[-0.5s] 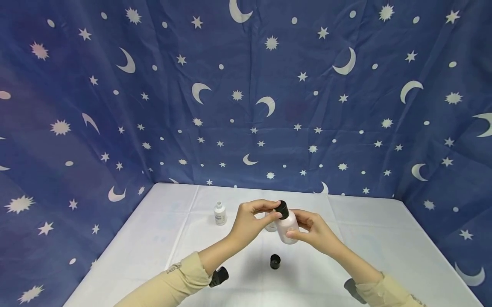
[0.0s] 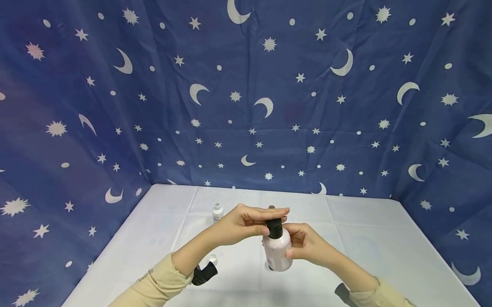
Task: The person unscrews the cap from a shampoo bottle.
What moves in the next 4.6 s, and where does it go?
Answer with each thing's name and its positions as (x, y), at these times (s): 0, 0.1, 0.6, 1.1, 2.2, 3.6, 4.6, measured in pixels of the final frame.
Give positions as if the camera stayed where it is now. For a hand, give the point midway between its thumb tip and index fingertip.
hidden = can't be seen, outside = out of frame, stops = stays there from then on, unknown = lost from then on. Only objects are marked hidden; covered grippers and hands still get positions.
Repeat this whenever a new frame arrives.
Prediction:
pale pink shampoo bottle: (278, 250) (278, 251) (275, 244) (281, 232) (277, 228) (271, 229) (274, 230)
black bottle cap: (274, 228) (274, 228) (272, 219) (279, 208) (274, 208) (266, 207) (271, 212)
left hand: (277, 222) (277, 222) (274, 213) (281, 204) (273, 200) (273, 209) (273, 207)
right hand: (276, 241) (276, 242) (274, 233) (280, 223) (277, 219) (270, 221) (273, 223)

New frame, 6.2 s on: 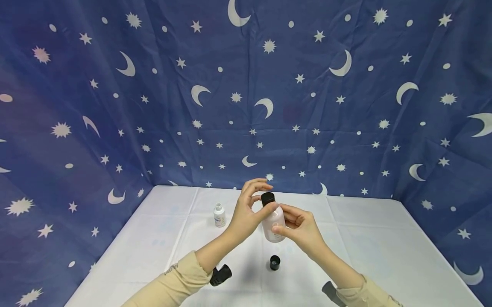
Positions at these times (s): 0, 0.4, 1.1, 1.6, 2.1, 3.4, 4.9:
left hand: (274, 196) (267, 188) (271, 200) (269, 205) (272, 196) (269, 210) (267, 207)

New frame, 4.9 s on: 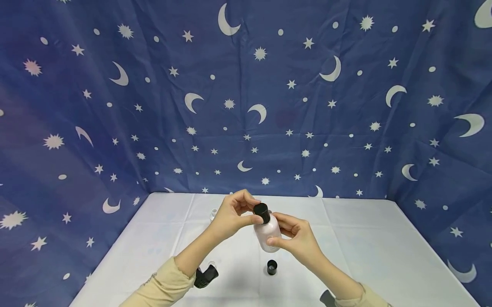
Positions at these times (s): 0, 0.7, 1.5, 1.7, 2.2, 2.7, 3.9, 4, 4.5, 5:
left hand: (261, 212) (263, 207) (262, 207) (262, 210) (264, 209) (261, 198) (265, 207) (265, 201) (262, 203) (265, 208)

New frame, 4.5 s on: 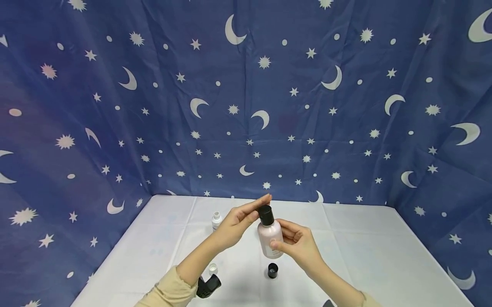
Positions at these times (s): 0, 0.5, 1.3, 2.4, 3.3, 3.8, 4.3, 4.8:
pale pink shampoo bottle: (271, 239) (271, 238) (270, 235) (270, 235) (270, 237) (272, 236) (274, 236) (279, 232)
black bottle cap: (266, 215) (267, 215) (265, 210) (265, 210) (266, 212) (267, 210) (263, 205) (262, 204)

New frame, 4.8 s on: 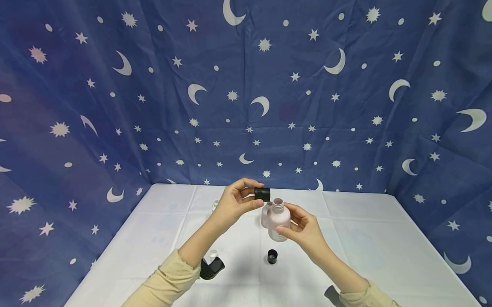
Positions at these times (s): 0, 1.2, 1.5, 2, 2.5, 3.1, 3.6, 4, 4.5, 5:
pale pink shampoo bottle: (279, 222) (294, 217) (300, 215) (305, 212) (313, 206) (322, 207) (322, 211) (322, 217) stops
black bottle cap: (262, 194) (265, 204) (269, 205) (272, 210) (284, 222) (301, 240) (310, 252) (311, 249) (317, 255) (325, 256)
left hand: (263, 195) (269, 206) (272, 207) (274, 211) (287, 223) (304, 242) (313, 254) (314, 253) (320, 259) (327, 259)
right hand: (277, 216) (293, 212) (298, 211) (302, 206) (310, 201) (320, 202) (321, 208) (321, 212) (323, 214) (323, 216)

